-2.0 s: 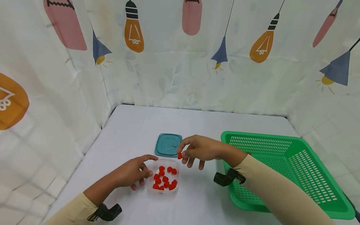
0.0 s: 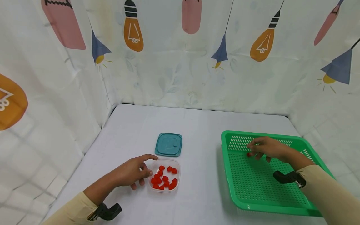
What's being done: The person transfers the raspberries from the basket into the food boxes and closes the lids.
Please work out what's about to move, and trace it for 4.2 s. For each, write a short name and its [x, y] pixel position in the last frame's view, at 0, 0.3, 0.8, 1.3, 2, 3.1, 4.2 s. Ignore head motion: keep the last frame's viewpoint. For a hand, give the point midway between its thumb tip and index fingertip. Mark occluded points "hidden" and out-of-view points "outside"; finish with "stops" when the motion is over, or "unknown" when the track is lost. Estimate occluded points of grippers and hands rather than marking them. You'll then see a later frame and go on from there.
red raspberry: [249, 154] [249, 154] [250, 157] hidden hidden [245, 160] [245, 161]
right hand: [245, 149] [247, 154] [247, 157] [243, 161] stops

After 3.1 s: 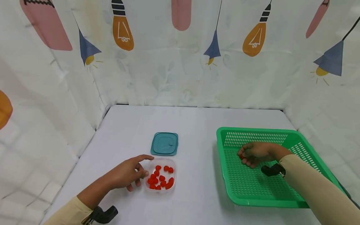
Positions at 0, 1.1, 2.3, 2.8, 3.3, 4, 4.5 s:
red raspberry: [241, 157] [241, 157] [238, 150] [232, 140] [220, 136] [193, 148] [178, 157]
right hand: [237, 158] [238, 158] [233, 150] [228, 140] [215, 138] [186, 149] [170, 158]

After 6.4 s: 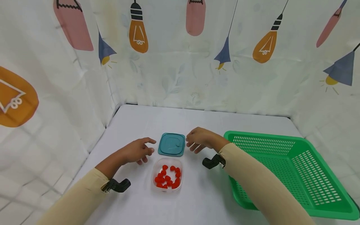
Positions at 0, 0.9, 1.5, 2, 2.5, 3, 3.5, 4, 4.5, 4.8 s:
left hand: [148, 149] [152, 142] [154, 144] [155, 144] [154, 144] [153, 144] [153, 143] [151, 142] stops

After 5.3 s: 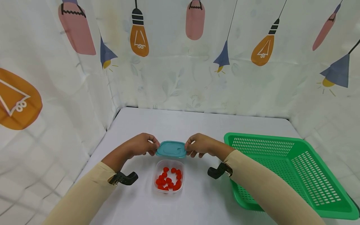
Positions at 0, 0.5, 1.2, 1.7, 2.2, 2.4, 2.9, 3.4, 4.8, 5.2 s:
teal square lid: [172, 149] [172, 154] [171, 161] [170, 166] [169, 171] [169, 173] [168, 174] stops
left hand: [152, 148] [154, 150] [153, 158] [152, 163] [151, 166] [150, 168] [149, 170] stops
right hand: [180, 150] [180, 152] [180, 158] [179, 163] [178, 168] [178, 169] [177, 171] [177, 172] stops

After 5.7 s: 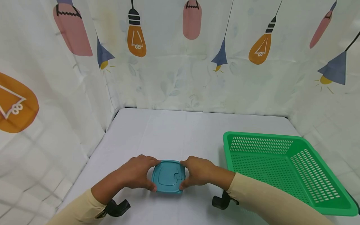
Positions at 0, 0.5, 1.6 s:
left hand: [152, 178] [153, 179] [160, 175]
right hand: [175, 178] [173, 177] [167, 204]

